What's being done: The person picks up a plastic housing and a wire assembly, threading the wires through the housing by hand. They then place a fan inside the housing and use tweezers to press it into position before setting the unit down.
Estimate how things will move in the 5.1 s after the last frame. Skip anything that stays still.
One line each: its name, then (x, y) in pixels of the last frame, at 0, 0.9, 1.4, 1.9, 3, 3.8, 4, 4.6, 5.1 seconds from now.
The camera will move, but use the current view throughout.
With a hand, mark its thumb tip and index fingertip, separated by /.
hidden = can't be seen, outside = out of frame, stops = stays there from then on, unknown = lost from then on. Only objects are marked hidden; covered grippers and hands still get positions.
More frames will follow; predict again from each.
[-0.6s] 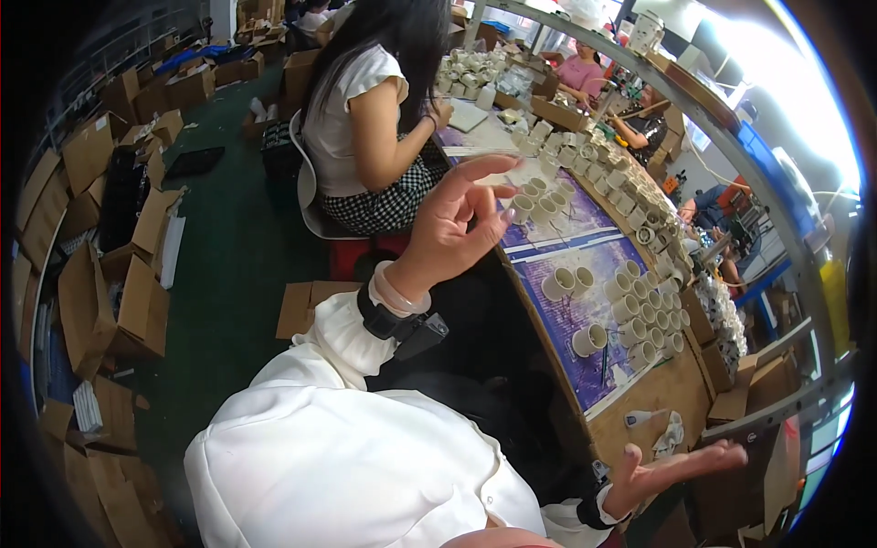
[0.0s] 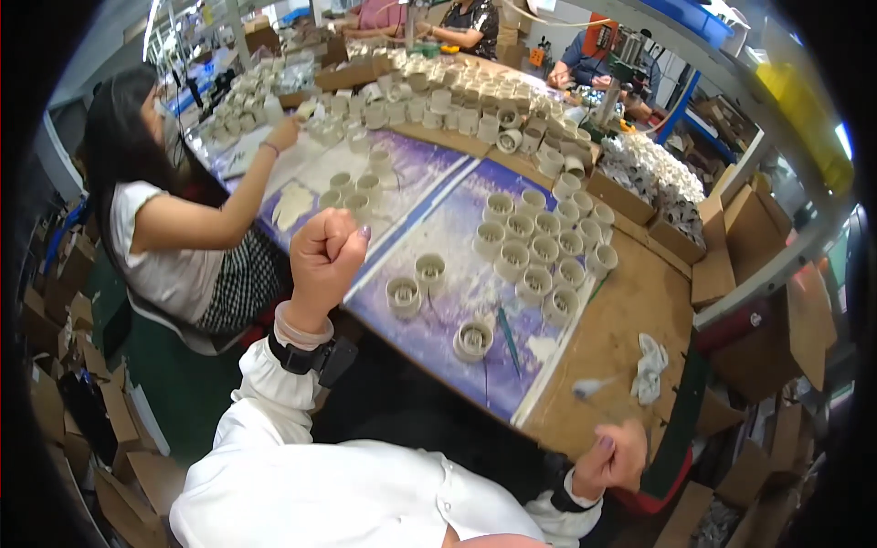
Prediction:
left hand: (366, 243)/(335, 251) (361, 332)/(353, 334) (328, 385)/(334, 403) (353, 398)/(363, 423) (445, 362)/(460, 313) (472, 364)/(475, 309) (436, 354)/(432, 311) (416, 322)/(406, 282) (387, 280)/(390, 270)
right hand: (599, 442)/(603, 432) (542, 476)/(553, 466) (515, 477)/(509, 475) (518, 506)/(512, 510) (534, 484)/(540, 470) (515, 390)/(518, 378) (528, 375)/(532, 361) (548, 385)/(556, 371) (543, 398)/(548, 385)

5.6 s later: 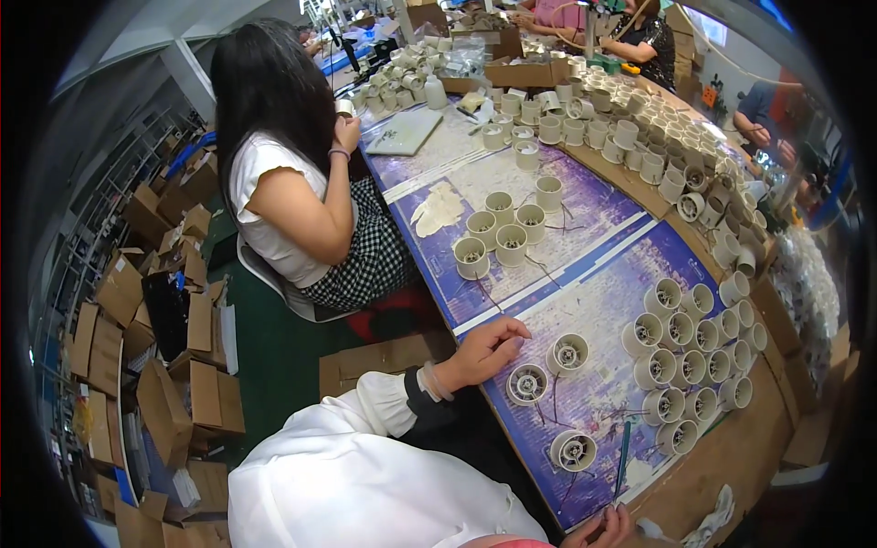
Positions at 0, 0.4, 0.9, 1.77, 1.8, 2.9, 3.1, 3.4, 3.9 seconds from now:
left hand: (517, 345)/(525, 334) (535, 338)/(539, 326) (489, 545)/(512, 535) outside outside outside outside outside outside
right hand: (605, 511)/(614, 505) (609, 519)/(623, 513) (467, 541)/outside (488, 515)/(487, 486) (490, 514)/(490, 487) (513, 521)/(520, 491) (508, 525)/(516, 496) (513, 521)/(525, 496) outside/(541, 543)

